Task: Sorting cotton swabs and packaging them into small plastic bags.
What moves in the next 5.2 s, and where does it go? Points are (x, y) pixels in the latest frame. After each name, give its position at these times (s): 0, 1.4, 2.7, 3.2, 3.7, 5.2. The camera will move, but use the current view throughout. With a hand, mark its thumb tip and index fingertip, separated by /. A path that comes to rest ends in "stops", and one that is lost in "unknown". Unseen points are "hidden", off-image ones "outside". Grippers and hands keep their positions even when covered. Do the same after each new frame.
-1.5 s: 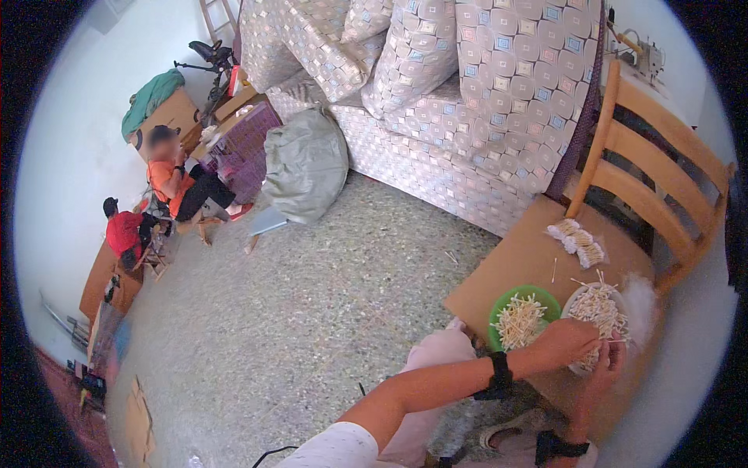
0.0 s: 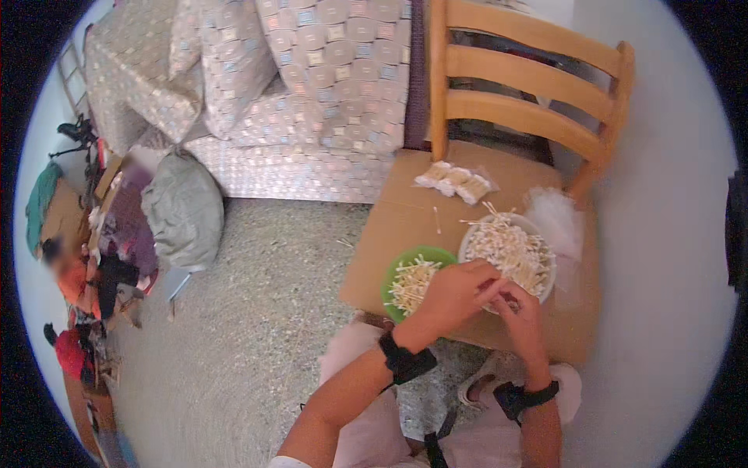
wooden cotton swab: hidden hidden hidden hidden (506, 271) (489, 266)
left hand: (502, 287)/(495, 284) (458, 306)/(487, 260) (496, 297)/(507, 267) (488, 278)/(487, 258) (498, 294)/(493, 286) (489, 272)/(484, 268)
right hand: (495, 296)/(494, 295) (486, 288)/(492, 282) (509, 279)/(514, 276) (504, 279)/(511, 274) (503, 281)/(506, 277) (509, 275)/(507, 265)

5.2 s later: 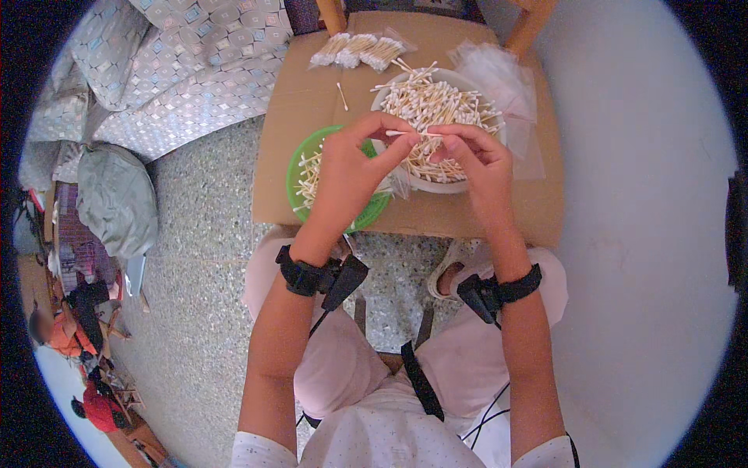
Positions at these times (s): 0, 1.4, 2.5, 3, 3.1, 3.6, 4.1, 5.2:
small clear zip bag of cotton swabs: (392, 184) (392, 167) (391, 168) (391, 169) (391, 170) (391, 169) (391, 171) (381, 154)
wooden cotton swab: (413, 135) (402, 146) (410, 151) (405, 155) (400, 156) hidden hidden hidden
left hand: (413, 142)/(406, 138) (394, 186)/(396, 132) (390, 186)/(400, 125) (390, 185)/(403, 124) (389, 184)/(402, 123) (388, 186)/(402, 123) (388, 188)/(408, 125) (391, 144)/(364, 84)
right hand: (443, 142)/(438, 131) (416, 150)/(421, 148) (422, 151)/(423, 144) (416, 155)/(417, 148) (412, 157)/(413, 150) (408, 154)/(411, 147) (408, 156)/(411, 149) (387, 185)/(393, 148)

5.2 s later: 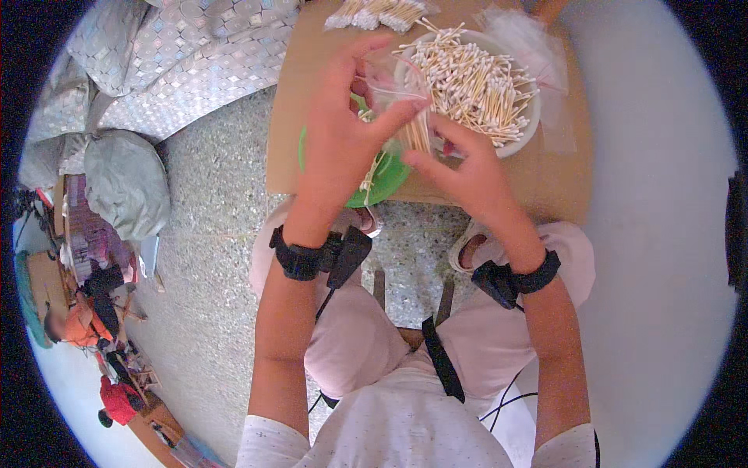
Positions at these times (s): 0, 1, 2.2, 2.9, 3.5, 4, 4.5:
small clear zip bag of cotton swabs: (407, 117) (450, 112) (485, 65) (479, 70) (503, 59) (494, 78) (495, 80)
left hand: (418, 106)/(387, 41) (419, 97)/(423, 83) unknown
right hand: (413, 150)/(419, 111) (454, 120)/(443, 131) (487, 81)/(477, 77) (485, 83)/(477, 85) (508, 71)/(502, 64) (502, 84)/(497, 77) (500, 96)/(492, 96)

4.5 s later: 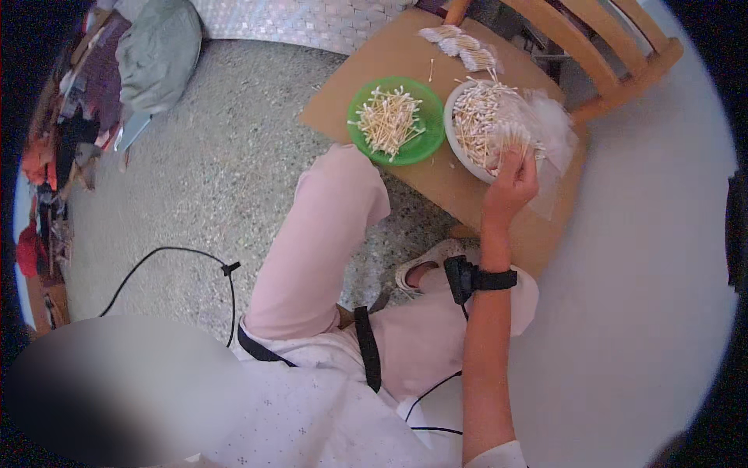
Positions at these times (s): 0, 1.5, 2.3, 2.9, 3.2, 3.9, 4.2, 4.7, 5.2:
small clear zip bag of cotton swabs: (514, 137) (491, 133) (475, 130) (462, 129) (452, 131) (428, 144) (425, 123) (426, 128) (422, 129)
left hand: (365, 343)/(446, 246) (438, 218)/(432, 186) (455, 233)/(488, 210) (456, 125)/(457, 94) (440, 121)/(454, 111) (421, 144)/(438, 127) (435, 115)/(439, 112) (429, 123)/(439, 111) (438, 98)/(439, 95)
right hand: (511, 149)/(505, 148) (484, 153)/(489, 144) (469, 177)/(470, 165) (464, 156)/(478, 138) (463, 147)/(468, 134) (445, 143)/(449, 140) (454, 139)/(458, 130) (508, 156)/(518, 161) (496, 157)/(502, 159)

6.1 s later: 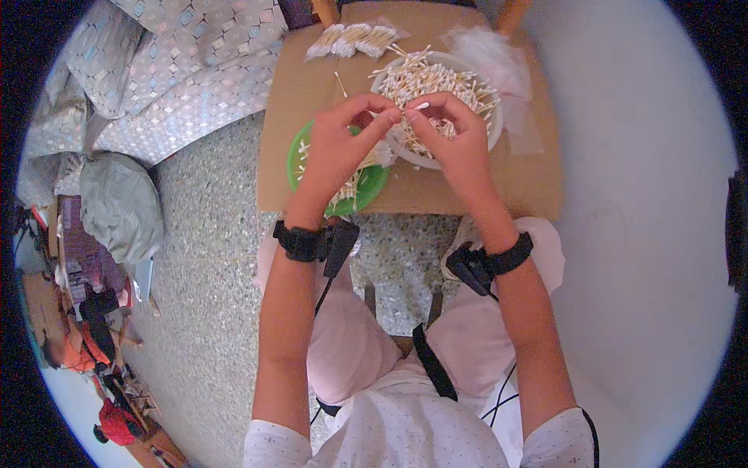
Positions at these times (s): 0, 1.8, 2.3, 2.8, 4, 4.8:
small clear zip bag of cotton swabs: (376, 153) (382, 145) (379, 140) (387, 140) (393, 108) (392, 114)
left hand: (392, 115)/(391, 114) (386, 167)/(383, 129) (388, 159)/(381, 122) (390, 162)/(379, 124) (376, 115)/(370, 93) (384, 117)/(378, 110)
right hand: (410, 114)/(413, 108) (425, 117)/(422, 99) (425, 114)/(432, 109) (412, 124)/(417, 117) (384, 131)/(394, 128) (386, 132)/(405, 138)

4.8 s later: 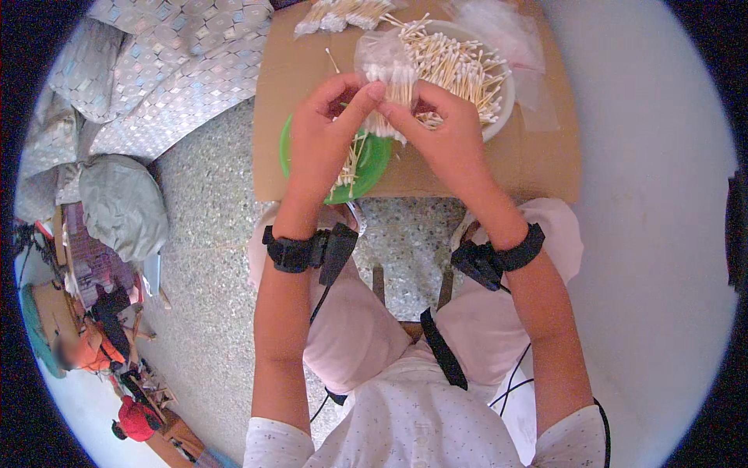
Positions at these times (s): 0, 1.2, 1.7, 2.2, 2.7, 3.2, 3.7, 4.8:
small clear zip bag of cotton swabs: (387, 89) (398, 90) (389, 102) (396, 119) (393, 112) (363, 94) (373, 86) (378, 86)
left hand: (378, 93)/(371, 85) (381, 104)/(373, 81) (383, 119)/(388, 88) (399, 140)/(411, 112) (415, 137)/(417, 92) (361, 72)/(379, 62) (360, 70)/(387, 57) (362, 70)/(379, 59)
right hand: (382, 109)/(404, 114) (394, 108)/(407, 80) (400, 123)/(395, 94) (412, 135)/(403, 112) (393, 144)/(390, 132) (386, 128)/(384, 116) (400, 97)/(391, 85) (414, 78)/(401, 77)

